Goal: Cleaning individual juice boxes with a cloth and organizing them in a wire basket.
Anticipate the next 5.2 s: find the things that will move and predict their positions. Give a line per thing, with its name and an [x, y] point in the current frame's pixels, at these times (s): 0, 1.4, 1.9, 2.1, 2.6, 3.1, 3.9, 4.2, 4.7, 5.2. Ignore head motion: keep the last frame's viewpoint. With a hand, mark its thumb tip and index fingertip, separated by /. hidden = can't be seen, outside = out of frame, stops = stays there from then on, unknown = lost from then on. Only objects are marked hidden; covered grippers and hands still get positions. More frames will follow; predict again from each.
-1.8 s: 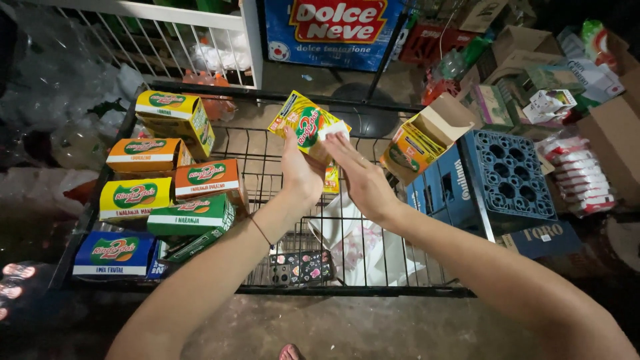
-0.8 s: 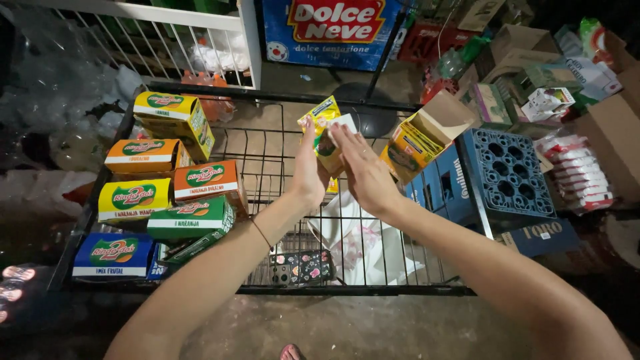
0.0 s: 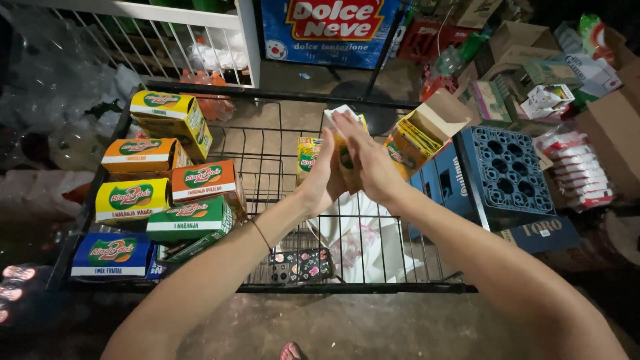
yellow juice powder sachet: [347, 153] [366, 158] [445, 99] [436, 119] [431, 118] hidden hidden hidden hidden hidden
yellow juice powder sachet: [309, 159] [309, 159] [309, 159] [309, 159] [309, 159] [309, 159] [319, 156] [314, 141] [339, 123] [349, 137]
small folded white wipe: [340, 117] hidden hidden hidden hidden hidden [369, 135] [361, 125] [367, 148] [368, 146]
left hand: [329, 125]/[366, 130] [359, 149]/[359, 140] [356, 150]/[335, 119] [354, 150]/[336, 121] [349, 148]/[331, 122] [346, 165]/[328, 132] [317, 184]/[322, 152] [331, 166]/[338, 153] [324, 135]/[331, 127] [343, 132]/[327, 119]
right hand: [352, 144]/[334, 118] [364, 171]/[370, 163] [454, 107]/[470, 122] [458, 124]/[466, 135] [431, 126]/[441, 112] [425, 125]/[421, 130] [382, 137]/[356, 109] [387, 133]/[365, 117] [367, 138]/[354, 130] [353, 146]/[341, 127]

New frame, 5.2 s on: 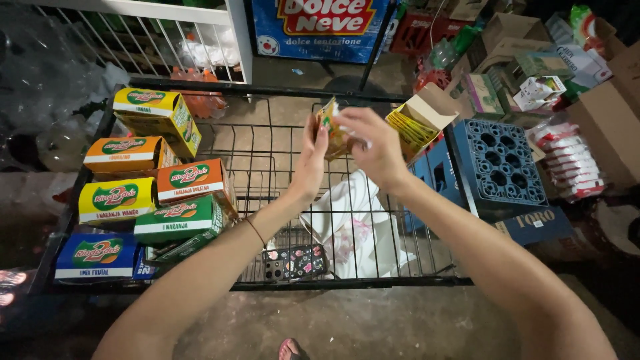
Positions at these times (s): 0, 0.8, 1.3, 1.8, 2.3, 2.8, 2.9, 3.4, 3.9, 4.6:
yellow juice powder sachet: [332, 130] [299, 126] [283, 124] [285, 125] [283, 121] [291, 119] [295, 120] [313, 119] [303, 123] [312, 128]
small folded white wipe: [358, 140] [321, 159] [319, 135] [301, 160] [312, 146] [319, 135] [323, 132] [310, 143] [323, 130] [328, 124]
left hand: [331, 126]/[316, 114] [283, 119]/[311, 116] [267, 115]/[289, 110] [266, 115]/[286, 105] [266, 123]/[295, 110] [285, 118]/[310, 110] [289, 114]/[313, 108] [286, 114]/[325, 111] [299, 113]/[326, 117] [293, 124]/[339, 123]
right hand: [343, 140]/[330, 121] [322, 168]/[309, 147] [330, 161]/[312, 140] [319, 184]/[288, 162] [339, 172]/[304, 141] [337, 165]/[311, 128] [333, 163]/[314, 124] [326, 166]/[296, 136] [325, 164]/[313, 121] [314, 161]/[322, 112]

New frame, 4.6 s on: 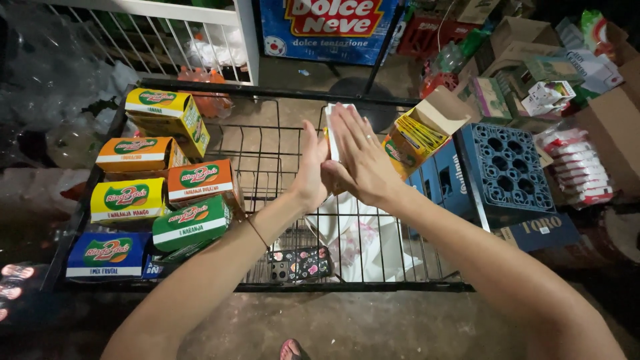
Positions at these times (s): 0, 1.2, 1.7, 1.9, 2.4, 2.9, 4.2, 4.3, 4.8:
yellow juice powder sachet: [326, 135] [336, 140] [299, 117] [294, 118] [303, 117] [308, 116] [324, 132] [328, 126] [348, 134]
small folded white wipe: [337, 128] [374, 130] [329, 134] [313, 156] [341, 125] [316, 145] [331, 125] [318, 133] [320, 134]
left hand: [302, 128]/[348, 127] [349, 125]/[338, 140] [283, 115]/[300, 109] [278, 119]/[294, 112] [287, 114]/[302, 109] [290, 121]/[318, 121] [296, 116]/[336, 114] [292, 119]/[332, 116] [296, 119]/[343, 127]
right hand: [323, 165]/[332, 116] [342, 132]/[353, 125] [345, 157]/[319, 131] [333, 182]/[300, 156] [357, 150]/[339, 114] [340, 173]/[305, 145] [350, 158]/[324, 124] [338, 163]/[313, 136] [350, 163]/[313, 137]

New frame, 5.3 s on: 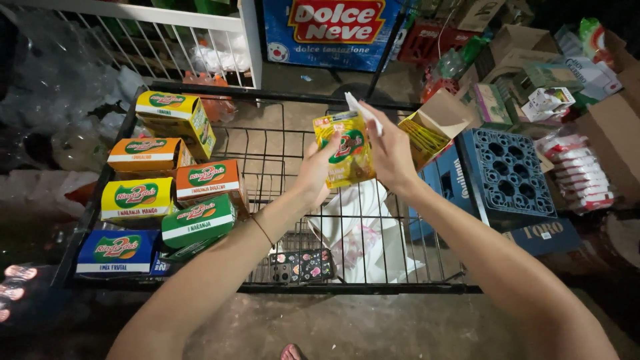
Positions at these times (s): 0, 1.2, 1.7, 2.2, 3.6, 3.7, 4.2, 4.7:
yellow juice powder sachet: [344, 149] [366, 123] [429, 101] [440, 112] hidden hidden hidden hidden
small folded white wipe: [362, 112] [335, 136] [344, 139] [379, 174] [384, 187] [388, 187] [396, 192] [395, 193]
yellow and orange juice sachet box: [427, 136] [427, 136] [427, 136] [427, 136] [400, 147] stops
left hand: [343, 130]/[339, 137] [349, 137]/[340, 135] [353, 144]/[348, 125] [364, 191]/[369, 189] [376, 203]/[380, 197] [373, 209]/[386, 201] [384, 211]/[390, 203] [386, 210]/[392, 202]
right hand: [371, 124]/[357, 106] [376, 138]/[393, 109] [424, 107]/[437, 90] [449, 111]/[445, 112] [435, 103]/[439, 100] [445, 84]/[462, 84] [426, 140]/[428, 118] [426, 139]/[421, 127]

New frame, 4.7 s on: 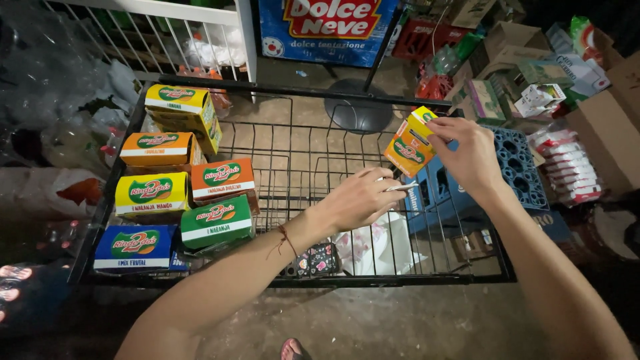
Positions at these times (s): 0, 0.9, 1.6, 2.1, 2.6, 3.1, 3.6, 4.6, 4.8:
small folded white wipe: [404, 187] [405, 195] [398, 206] [392, 216] [386, 226] [380, 228] [374, 228] hidden hidden
yellow and orange juice sachet box: [416, 142] [412, 141] [252, 109] [231, 121] [231, 120] [249, 118] stops
light orange juice sachet box: [161, 151] [161, 151] [161, 151] [161, 151] [161, 151] [161, 151] [161, 151] [417, 135] [432, 138]
left hand: [394, 204]/[401, 196] [398, 211]/[400, 205] [394, 223]/[389, 217] [384, 224]/[386, 221] [378, 220]/[379, 222] [375, 224]/[382, 223] [382, 221]/[390, 217] [394, 205]/[401, 201] [393, 202]/[408, 185]
right hand: [434, 133]/[429, 121] [420, 146]/[417, 134] [265, 117]/[254, 107] [247, 125]/[232, 116] [246, 123]/[238, 124] [205, 158]/[194, 158] [189, 138]/[193, 139] [446, 125]/[432, 135] [461, 117]/[442, 128]

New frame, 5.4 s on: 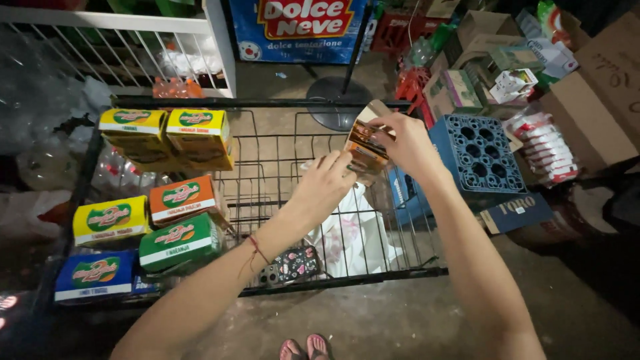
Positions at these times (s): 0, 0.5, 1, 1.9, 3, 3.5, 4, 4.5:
small folded white wipe: hidden [338, 220] [329, 229] [321, 231] stops
light orange juice sachet box: [369, 146] [383, 155] [369, 168] stops
yellow-orange juice powder sachet: hidden hidden hidden [319, 166] [283, 162] [292, 167] [293, 167] [288, 171]
yellow-orange juice powder sachet: hidden hidden hidden hidden hidden hidden [386, 131] [341, 137]
left hand: [345, 178]/[347, 180] [322, 221]/[333, 209] [336, 219]/[338, 203] [300, 171]/[315, 156] [299, 197]/[287, 160] [315, 205]/[298, 171] [315, 203]/[297, 172] [343, 174]/[314, 133]
right hand: [376, 134]/[371, 124] [396, 137]/[395, 129] [392, 138]/[398, 133] [362, 122]/[353, 111] [383, 138]/[378, 134] [394, 139]/[385, 131] [390, 129]/[388, 123] [347, 126]/[335, 128]

